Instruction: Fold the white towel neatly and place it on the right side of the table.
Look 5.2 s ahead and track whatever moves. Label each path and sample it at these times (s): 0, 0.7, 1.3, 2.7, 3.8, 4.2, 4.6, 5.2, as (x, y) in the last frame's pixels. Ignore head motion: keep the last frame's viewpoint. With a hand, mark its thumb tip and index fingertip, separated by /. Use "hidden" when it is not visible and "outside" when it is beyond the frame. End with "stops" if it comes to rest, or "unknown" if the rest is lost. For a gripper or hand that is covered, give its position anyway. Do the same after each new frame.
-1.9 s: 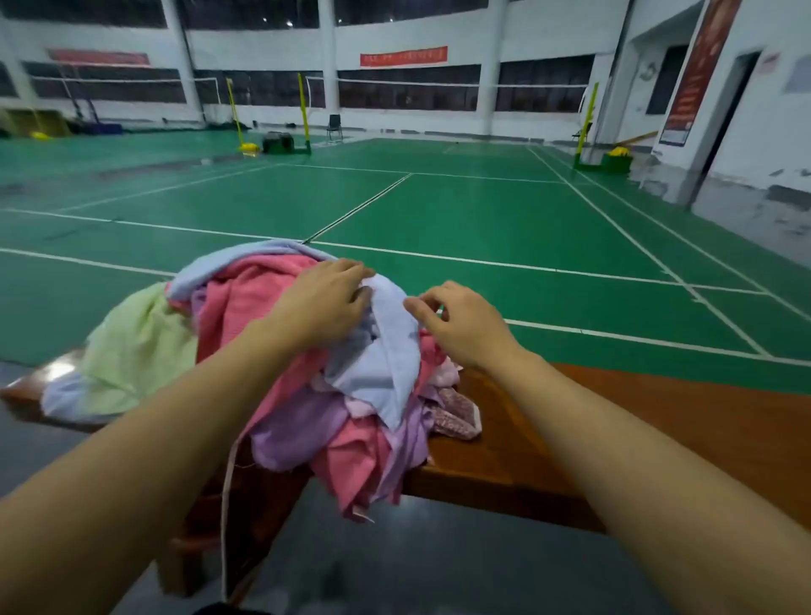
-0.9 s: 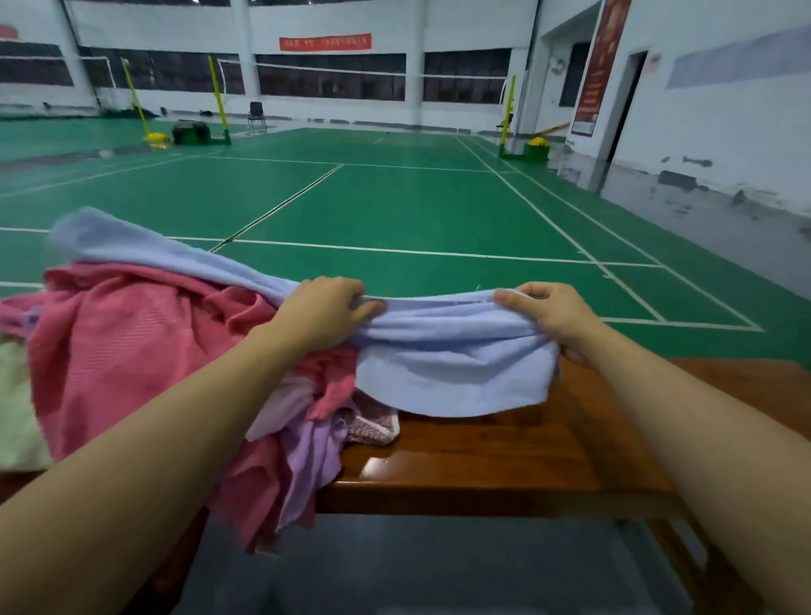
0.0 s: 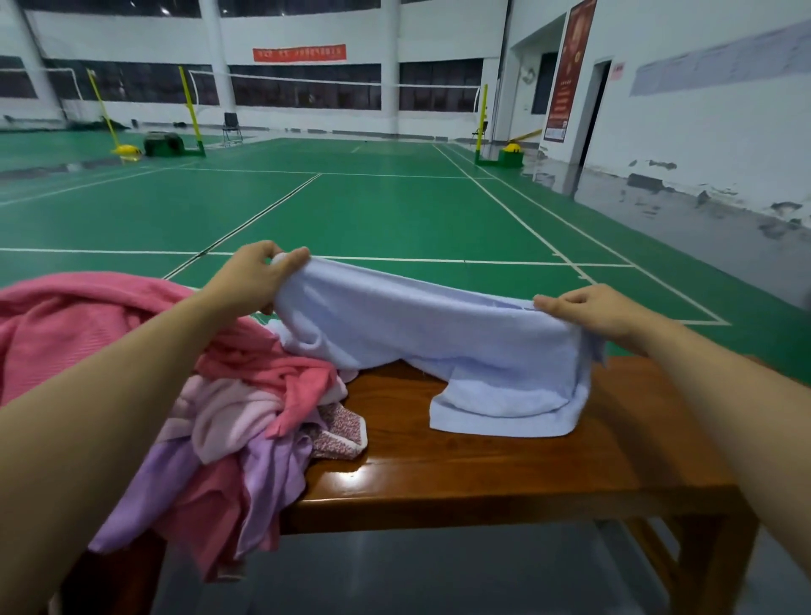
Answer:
bluish-white towel: (424, 332) (408, 284) (451, 388) (458, 421) (452, 419) (437, 406) (460, 417) (560, 447)
left hand: (309, 250)/(286, 275) (291, 213)/(282, 248) (348, 357)/(311, 377) (600, 432)/(572, 392) (637, 436)/(634, 416) (659, 391)/(622, 408) (687, 390)/(673, 427) (587, 341)/(597, 374)
right hand: (530, 304)/(568, 333) (579, 204)/(568, 231) (573, 372)/(614, 414) (631, 376)/(661, 369) (657, 344)/(655, 339) (655, 333)/(666, 329) (685, 334)/(700, 341) (599, 289)/(625, 283)

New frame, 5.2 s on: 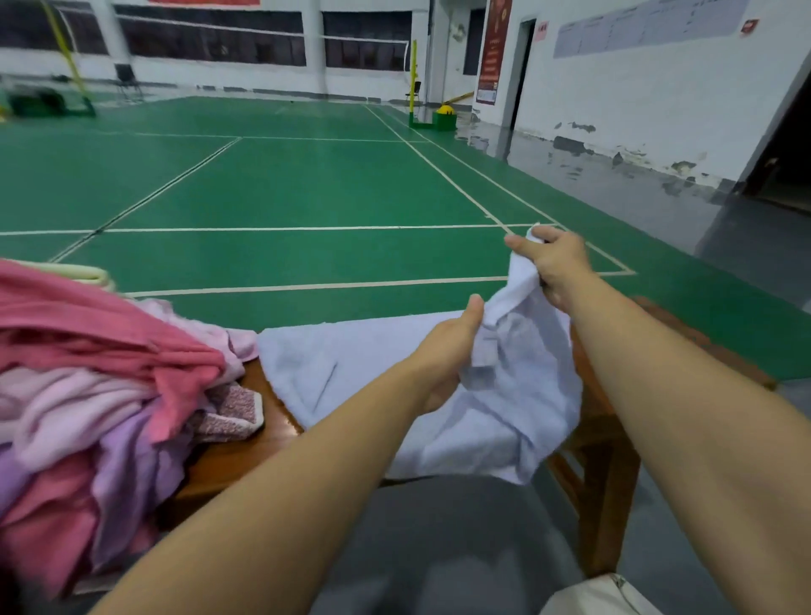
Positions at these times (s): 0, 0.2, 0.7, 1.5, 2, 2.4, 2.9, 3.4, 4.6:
bluish-white towel: (469, 399) (428, 394) (377, 398) (369, 394) (361, 394) (359, 395) (384, 392) (376, 385) (392, 385)
left hand: (483, 292)/(499, 325) (395, 299)/(422, 321) (313, 345)/(297, 367) (292, 373)/(257, 376) (249, 409)/(265, 382) (232, 427)/(242, 373) (300, 347)/(264, 351) (285, 291)/(260, 286) (297, 353)/(279, 322)
right hand: (501, 241)/(529, 234) (404, 235)/(432, 230) (324, 262)/(341, 272) (398, 316)/(412, 318) (400, 344)/(426, 322) (398, 355)/(420, 326) (467, 331)/(497, 328) (463, 314)/(482, 322) (466, 348)/(487, 316)

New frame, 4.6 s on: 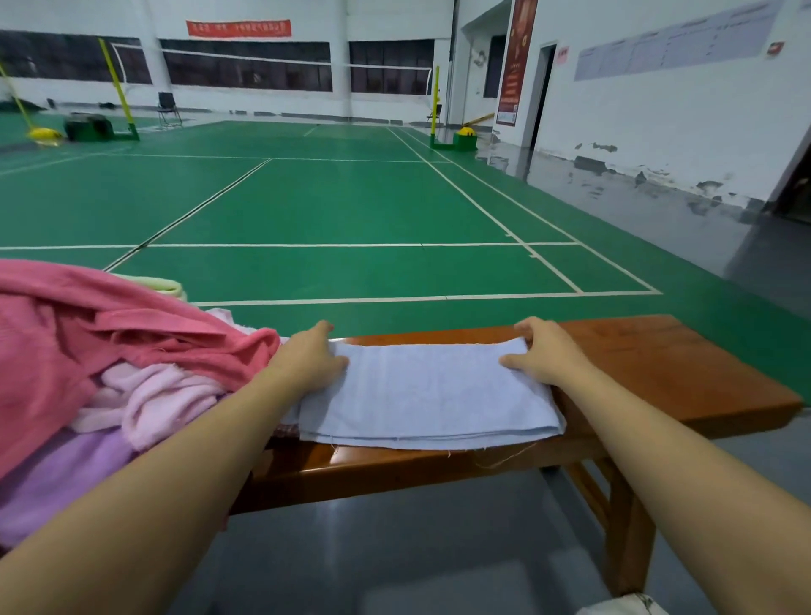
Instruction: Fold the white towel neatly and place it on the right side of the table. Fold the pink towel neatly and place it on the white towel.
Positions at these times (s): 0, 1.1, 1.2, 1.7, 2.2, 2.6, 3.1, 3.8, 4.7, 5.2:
bluish-white towel: (428, 393) (421, 393) (408, 395) (366, 401) (364, 383) (368, 366) (378, 335) (366, 397) (580, 366) (606, 358)
left hand: (344, 361)/(326, 332) (408, 378)/(366, 357) (397, 377)/(366, 353) (371, 373)/(339, 388) (360, 311)/(330, 305) (359, 330)/(338, 276) (335, 276)/(335, 253) (381, 385)/(377, 358) (399, 378)/(384, 355) (397, 379)/(383, 356)
right hand: (498, 360)/(517, 331) (440, 356)/(460, 359) (436, 366)/(460, 376) (434, 361)/(464, 374) (446, 324)/(447, 327) (450, 324)/(450, 315) (469, 292)/(476, 294) (382, 381)/(389, 356) (570, 339)/(571, 327) (544, 353)/(561, 328)

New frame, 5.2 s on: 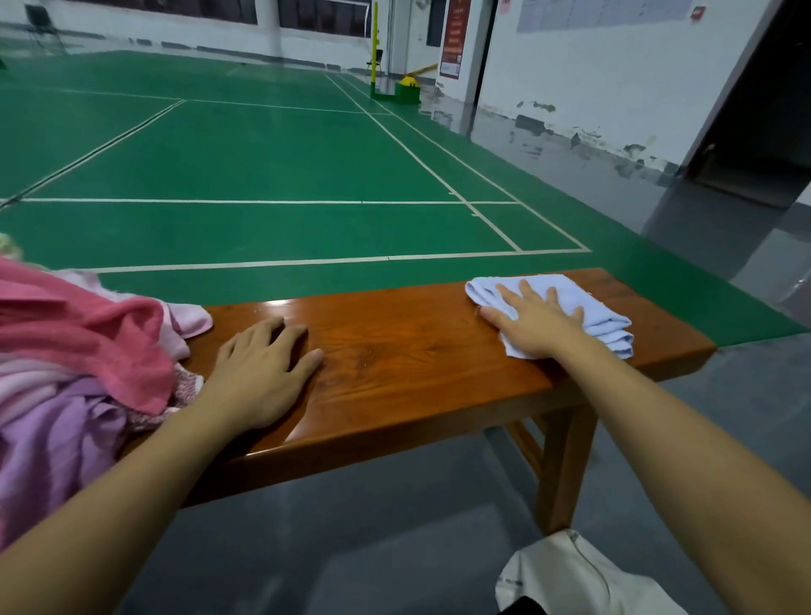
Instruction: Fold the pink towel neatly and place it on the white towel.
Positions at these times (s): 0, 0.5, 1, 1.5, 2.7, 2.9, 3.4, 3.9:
bluish-white towel: (558, 312) (459, 339) stops
bright pink towel: (70, 327) (70, 327) (70, 327) outside (182, 338) (200, 330) (202, 291) (282, 182)
left hand: (319, 348)/(304, 322) (316, 343)/(297, 318) (22, 240)/outside (34, 285)/outside (168, 349)/(130, 352) (121, 317)/(85, 330) (39, 231)/(67, 264) (105, 55)/(104, 102)
right hand: (483, 311)/(501, 284) (473, 296)/(487, 271) (37, 289)/(76, 281) (155, 210)/(157, 243) (335, 315)/(369, 324) (369, 298)/(398, 315) (400, 265)/(418, 288) (492, 90)/(501, 144)

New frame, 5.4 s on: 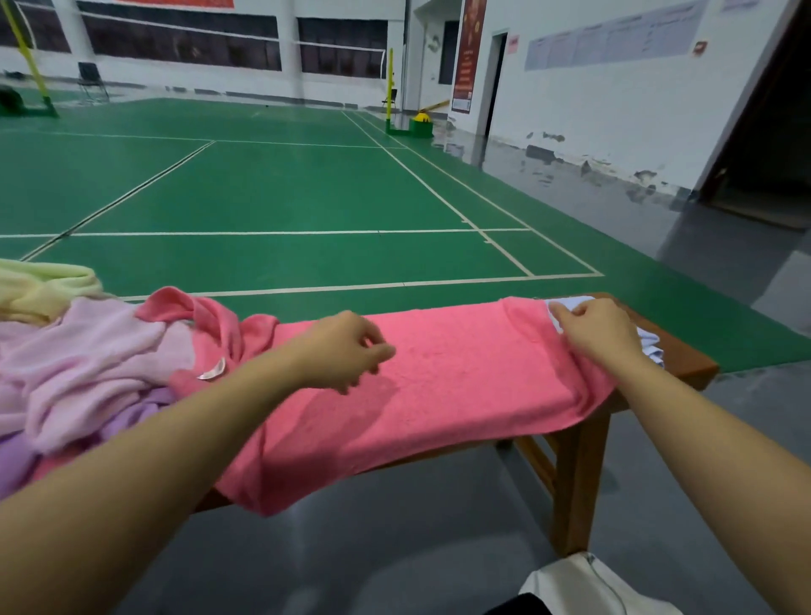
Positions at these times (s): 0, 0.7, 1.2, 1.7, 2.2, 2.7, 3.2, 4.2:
bright pink towel: (399, 387) (354, 387) (329, 379) (347, 374) (401, 370) (367, 389) (349, 402) (379, 388)
left hand: (389, 348)/(381, 362) (544, 333)/(528, 342) (496, 323)/(474, 345) (530, 306)/(527, 343) (538, 296)/(535, 352) (296, 323)/(305, 310) (263, 366)/(227, 373) (258, 394)/(236, 387)
right hand: (557, 304)/(570, 340) (492, 294)/(490, 306) (477, 281)/(496, 270) (513, 267)/(523, 273) (523, 240)/(540, 239) (287, 247)/(310, 237) (284, 288)/(286, 312) (279, 303)/(283, 304)

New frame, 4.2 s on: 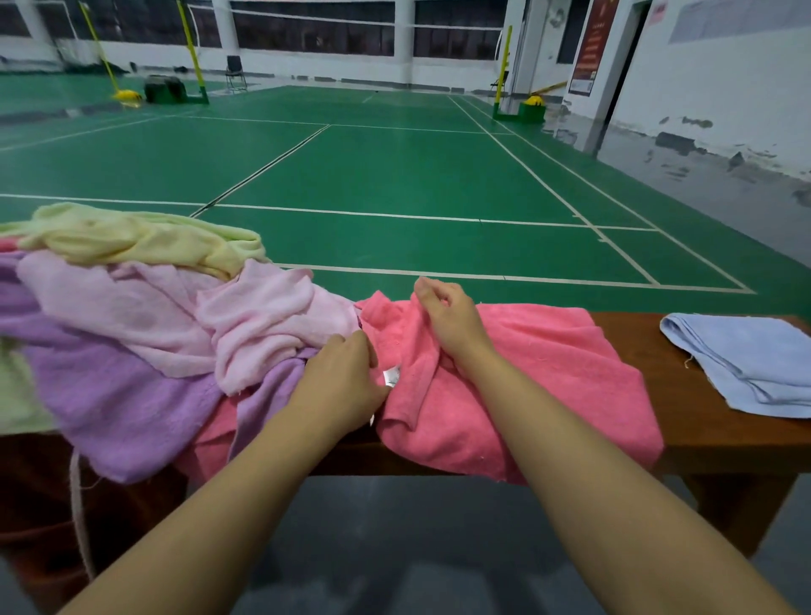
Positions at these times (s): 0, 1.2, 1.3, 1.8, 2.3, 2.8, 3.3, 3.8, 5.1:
bright pink towel: (513, 387) (509, 399) (508, 399) (497, 403) (489, 393) (478, 390) (478, 392) (486, 393) (496, 372)
left hand: (394, 371)/(374, 361) (388, 446)/(378, 441) (379, 457)/(367, 456) (329, 434)/(349, 435) (430, 300)/(416, 302) (383, 276)/(380, 282) (387, 293)/(358, 311) (406, 362)/(368, 356) (362, 258)/(337, 223)
right hand: (416, 283)/(415, 284) (432, 336)/(450, 325) (422, 343)/(435, 321) (375, 402)/(366, 367) (457, 341)/(456, 347) (451, 342)/(451, 350) (554, 324)/(561, 328) (576, 362)/(622, 385) (676, 299)/(679, 297)

